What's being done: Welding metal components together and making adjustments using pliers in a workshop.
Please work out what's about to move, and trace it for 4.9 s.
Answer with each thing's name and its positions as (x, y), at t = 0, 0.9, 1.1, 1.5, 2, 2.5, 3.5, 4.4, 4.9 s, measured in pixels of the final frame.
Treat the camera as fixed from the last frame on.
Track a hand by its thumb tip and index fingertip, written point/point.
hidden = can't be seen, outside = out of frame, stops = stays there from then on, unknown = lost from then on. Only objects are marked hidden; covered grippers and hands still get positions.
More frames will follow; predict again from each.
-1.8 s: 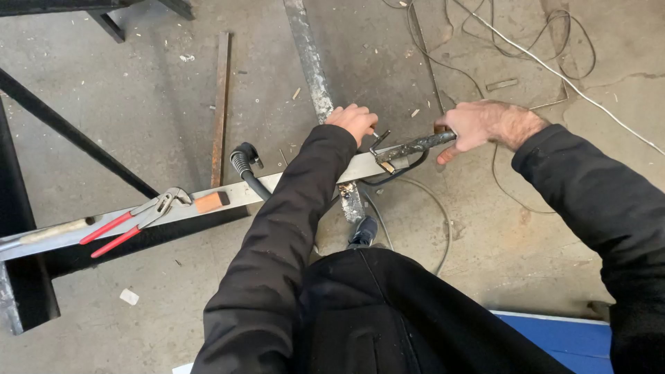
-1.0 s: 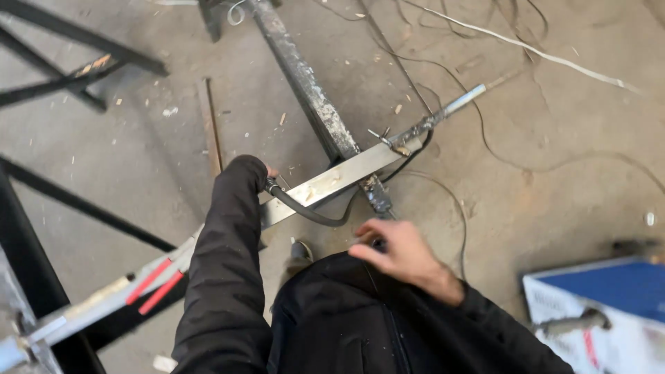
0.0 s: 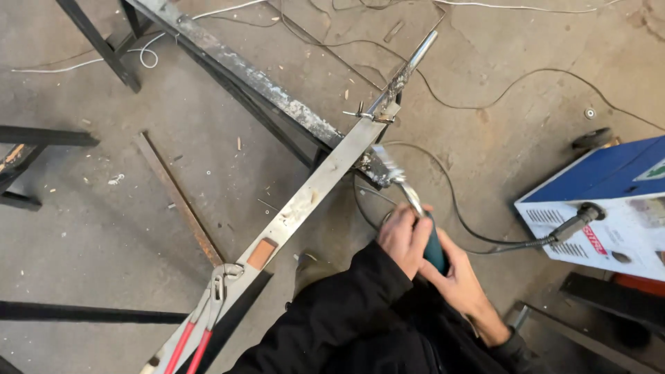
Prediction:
blue-handled MIG welding torch: (428, 239) (474, 247) (466, 247) (455, 252) (442, 249) (440, 251) (442, 209) (436, 201) (439, 198)
small metal latch with bent rod: (367, 116) (350, 104) (346, 107) (350, 96) (364, 83) (363, 78) (350, 90) stops
left hand: (427, 223)/(430, 212) (336, 100)/(332, 98) (331, 87)/(331, 88) (337, 74)/(338, 67) (356, 79)/(357, 63) (351, 84)/(352, 78) (358, 138)/(356, 134) (432, 159)/(426, 157) (431, 160)/(425, 157)
right hand: (418, 266)/(424, 227) (447, 253)/(467, 236) (443, 254)/(460, 237) (434, 258)/(450, 240) (422, 257)/(440, 233) (420, 257)/(439, 232) (420, 213)/(433, 195) (432, 198)/(416, 208) (429, 194)/(417, 209)

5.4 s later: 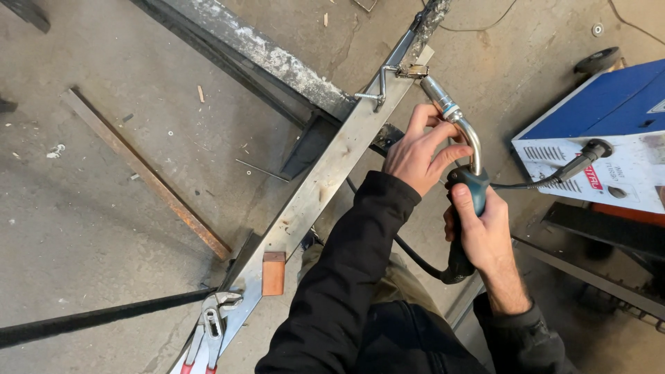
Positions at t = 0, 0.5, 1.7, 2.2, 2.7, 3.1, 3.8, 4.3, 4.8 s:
blue-handled MIG welding torch: (470, 182) (474, 179) (475, 178) (474, 178) (474, 176) (475, 177) (476, 169) (475, 174) (474, 178)
left hand: (470, 148)/(460, 139) (473, 154)/(463, 137) (473, 158)/(465, 137) (472, 156)/(464, 136) (471, 155)/(461, 133) (474, 156)/(464, 130) (475, 150)/(464, 125) (473, 155)/(466, 130) (473, 160)/(464, 135)
right hand: (459, 184)/(451, 199) (461, 180)/(457, 199) (462, 180)/(454, 196) (461, 178)/(453, 197) (460, 175)/(453, 193) (462, 177)/(455, 196) (461, 169)/(459, 194) (459, 173)/(459, 197) (459, 177)/(456, 201)

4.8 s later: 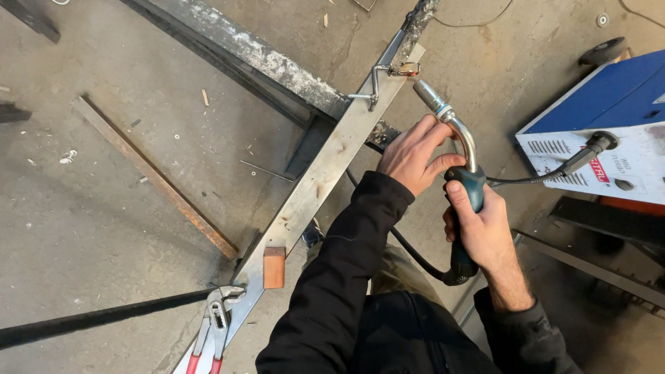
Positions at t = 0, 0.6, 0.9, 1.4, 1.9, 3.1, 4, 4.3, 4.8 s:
blue-handled MIG welding torch: (468, 182) (468, 181) (466, 180) (468, 179) (464, 174) (464, 175) (462, 173) stops
left hand: (464, 163)/(456, 139) (466, 161)/(458, 139) (463, 159)/(457, 135) (466, 151)/(457, 122) (461, 142)/(449, 123) (468, 134)/(458, 109) (459, 146)/(454, 125) (458, 145)/(454, 124) (457, 139)/(453, 119)
right hand: (452, 181)/(451, 204) (450, 182)/(449, 201) (450, 180)/(445, 200) (455, 180)/(442, 200) (450, 178)/(447, 196) (445, 171)/(438, 207) (445, 176)/(439, 193) (445, 175)/(440, 195) (441, 171)/(436, 194)

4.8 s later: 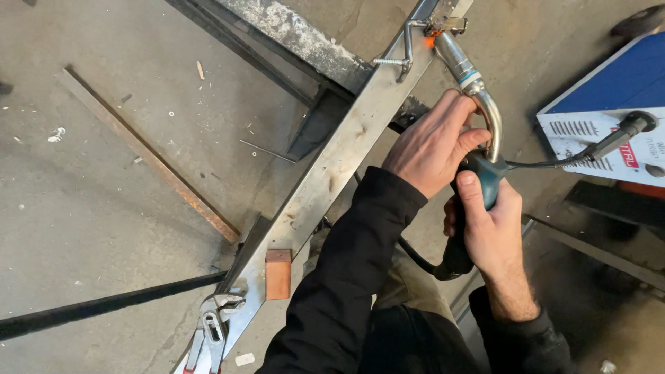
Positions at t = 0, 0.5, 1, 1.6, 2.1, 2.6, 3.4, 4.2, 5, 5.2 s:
blue-handled MIG welding torch: (486, 170) (486, 180) (490, 173) (484, 176) (484, 176) (510, 195) (374, 76) (376, 47) outside outside
spatter-covered locking pliers ground clamp: (453, 0) (453, 0) (453, 0) (453, 0) (453, 0) (453, 0) outside outside outside outside
left hand: (488, 136)/(481, 116) (493, 142)/(482, 114) (489, 140)/(484, 116) (485, 145)/(476, 120) (486, 142)/(475, 122) (469, 178)/(476, 165) (434, 113)/(417, 91) (435, 75)/(428, 76) (434, 15)/(406, 3) (433, 11)/outside
right hand: (466, 172)/(458, 196) (473, 179)/(467, 202) (471, 175)/(465, 195) (467, 177)/(459, 198) (466, 176)/(459, 197) (502, 194)/(481, 202) (542, 2)/outside (522, 9)/outside (537, 7)/outside outside

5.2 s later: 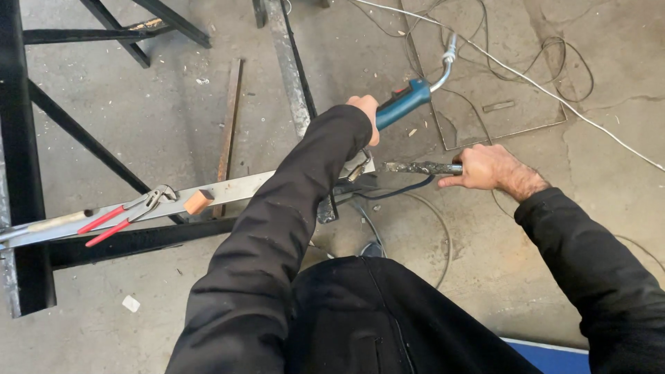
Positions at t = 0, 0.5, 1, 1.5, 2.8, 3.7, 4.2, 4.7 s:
blue-handled MIG welding torch: (412, 98) (433, 108) (434, 104) (423, 93) (420, 85) (390, 210) (490, 246) (451, 251)
spatter-covered locking pliers ground clamp: (428, 168) (416, 156) (416, 155) (418, 157) (403, 154) (434, 144) stops
left hand: (369, 138)/(372, 109) (377, 134)/(387, 112) (375, 124)/(392, 110) (375, 125)/(389, 106) (373, 128)/(386, 111) (408, 249)/(389, 243) (424, 275)/(420, 259) (435, 250)/(427, 217)
right hand: (442, 182)/(464, 179) (432, 173)/(458, 165) (430, 175)/(459, 158) (431, 178)/(463, 161) (419, 173)/(441, 159) (411, 236)/(403, 176) (516, 258)/(472, 233) (475, 242)/(447, 265)

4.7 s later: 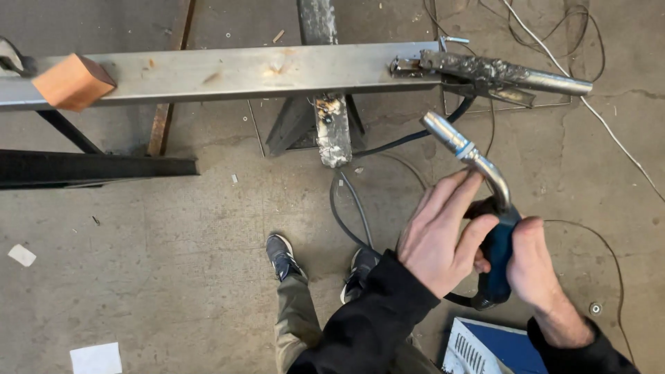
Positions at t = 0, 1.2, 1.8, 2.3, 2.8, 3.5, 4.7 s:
blue-handled MIG welding torch: (501, 223) (500, 187) (501, 198) (503, 208) (500, 206) (497, 205) (494, 207)
left hand: (489, 220)/(478, 172) (490, 219)/(474, 137) (480, 223)/(471, 141) (471, 225)/(477, 154) (464, 215)/(469, 149) (465, 220)/(475, 153) (463, 223)/(475, 155)
right hand: (529, 212)/(479, 243) (553, 166)/(493, 205) (556, 191)/(513, 206) (552, 214)/(513, 223) (547, 216)/(522, 221) (541, 213)/(515, 229) (537, 214)/(497, 228)

